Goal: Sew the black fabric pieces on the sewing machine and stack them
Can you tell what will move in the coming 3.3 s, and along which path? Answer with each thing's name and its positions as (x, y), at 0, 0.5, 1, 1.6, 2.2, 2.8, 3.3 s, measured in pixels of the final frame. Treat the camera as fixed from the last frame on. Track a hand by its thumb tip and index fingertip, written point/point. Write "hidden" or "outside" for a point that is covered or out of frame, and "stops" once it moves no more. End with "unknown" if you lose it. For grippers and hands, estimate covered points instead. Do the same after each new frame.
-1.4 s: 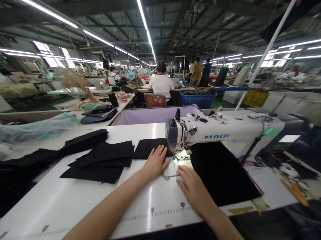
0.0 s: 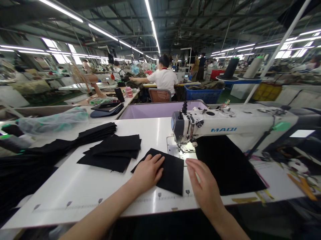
black fabric piece: (161, 171) (164, 174) (163, 163) (164, 163) (161, 161) (161, 144) (158, 141)
left hand: (161, 169)/(165, 159) (175, 172)/(178, 162) (178, 164)/(181, 154) (178, 163)/(181, 153) (178, 187)/(186, 179) (175, 161)/(180, 157) (173, 154)/(178, 150)
right hand: (188, 170)/(183, 163) (183, 172)/(180, 166) (182, 164)/(178, 158) (182, 164)/(179, 157) (188, 183)/(183, 174) (181, 161)/(178, 157) (182, 165)/(179, 158)

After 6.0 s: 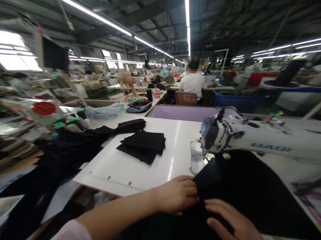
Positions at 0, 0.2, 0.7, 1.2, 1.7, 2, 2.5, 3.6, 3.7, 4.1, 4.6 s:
black fabric piece: (221, 197) (203, 206) (196, 185) (189, 177) (190, 177) (189, 177) (189, 178) (182, 165) stops
left hand: (195, 210)/(203, 201) (173, 201)/(186, 193) (168, 190)/(184, 185) (177, 168)/(176, 172) (176, 164)/(173, 168) (177, 164)/(173, 167) (173, 161)/(170, 166) (201, 170)/(206, 160) (201, 169)/(206, 160) (201, 169)/(206, 160) (204, 194)/(212, 187)

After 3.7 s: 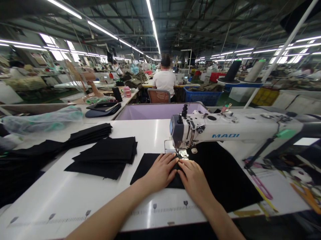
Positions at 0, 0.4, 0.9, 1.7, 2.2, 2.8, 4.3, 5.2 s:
black fabric piece: (158, 170) (158, 169) (158, 169) (157, 147) (155, 145) (152, 154) (160, 170) (159, 169)
left hand: (175, 170)/(179, 160) (175, 170)/(179, 159) (179, 198)/(186, 187) (173, 164)/(178, 158) (172, 160)/(174, 150) (160, 163)/(166, 158) (175, 173)/(177, 158) (177, 196)/(185, 187)
right hand: (181, 170)/(177, 164) (181, 170)/(177, 163) (188, 192)/(182, 184) (182, 166)/(178, 167) (183, 177)/(179, 167) (184, 177)/(180, 169) (182, 176)/(179, 169) (186, 192)/(181, 182)

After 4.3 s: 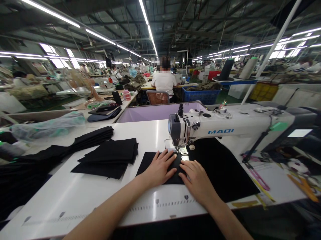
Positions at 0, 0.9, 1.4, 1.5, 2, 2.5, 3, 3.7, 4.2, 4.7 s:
black fabric piece: (160, 167) (159, 167) (158, 151) (158, 149) (156, 145) (155, 154) (139, 139) (113, 151) stops
black fabric piece: (222, 167) (222, 167) (222, 167) (222, 167) (222, 167) (222, 167) (223, 169) (223, 173) (200, 190) (167, 179)
left hand: (176, 170)/(177, 156) (178, 191)/(186, 182) (175, 171)/(180, 165) (175, 167)/(179, 162) (172, 158)/(176, 152) (165, 165)/(166, 155) (133, 142)/(139, 133) (153, 169)/(158, 153) (165, 207)/(176, 196) (146, 181)/(149, 189)
right hand: (182, 173)/(179, 166) (186, 187)/(181, 178) (182, 170)/(178, 166) (181, 166)/(178, 165) (184, 173)/(180, 166) (193, 170)/(190, 164) (195, 173)/(200, 175) (207, 167)/(212, 174) (220, 164)/(219, 161) (193, 238)/(178, 194)

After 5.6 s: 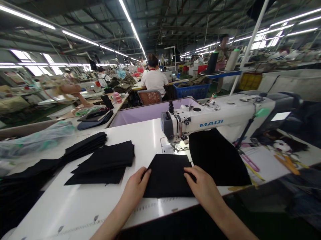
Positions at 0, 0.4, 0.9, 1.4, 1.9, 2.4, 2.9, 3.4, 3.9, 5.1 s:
black fabric piece: (168, 175) (170, 180) (170, 181) (164, 181) (159, 169) (157, 166) (157, 166) (156, 163) (153, 147) (142, 155)
left hand: (150, 171)/(146, 180) (153, 175)/(144, 184) (152, 175)/(145, 185) (175, 178)/(182, 166) (172, 168)/(177, 157) (171, 165)/(177, 155) (171, 165)/(177, 155) (177, 185)/(182, 174) (172, 163)/(176, 157) (154, 149)/(157, 148)
right hand: (187, 174)/(183, 172) (190, 180)/(187, 182) (189, 180)/(186, 182) (188, 180)/(182, 176) (177, 168)/(175, 161) (177, 166)/(174, 159) (177, 168)/(175, 161) (184, 178)/(179, 173) (176, 160)/(175, 160) (178, 173)/(174, 167)

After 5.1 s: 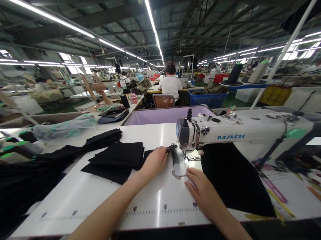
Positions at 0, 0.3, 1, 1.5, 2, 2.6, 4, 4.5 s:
black fabric piece: (154, 156) (167, 167) (168, 177) (167, 171) (167, 168) (166, 159) (161, 140) (123, 155)
left hand: (165, 152)/(169, 152) (155, 158)/(162, 147) (179, 175)/(182, 166) (183, 170)/(186, 160) (183, 170)/(186, 159) (184, 181)/(189, 173) (158, 142)/(166, 137) (111, 168)/(127, 155)
right hand: (187, 182)/(184, 174) (193, 175)/(189, 170) (189, 182)/(186, 174) (188, 176)/(185, 167) (188, 177)/(186, 167) (191, 178)/(186, 174) (216, 176)/(216, 182) (229, 178)/(229, 180)

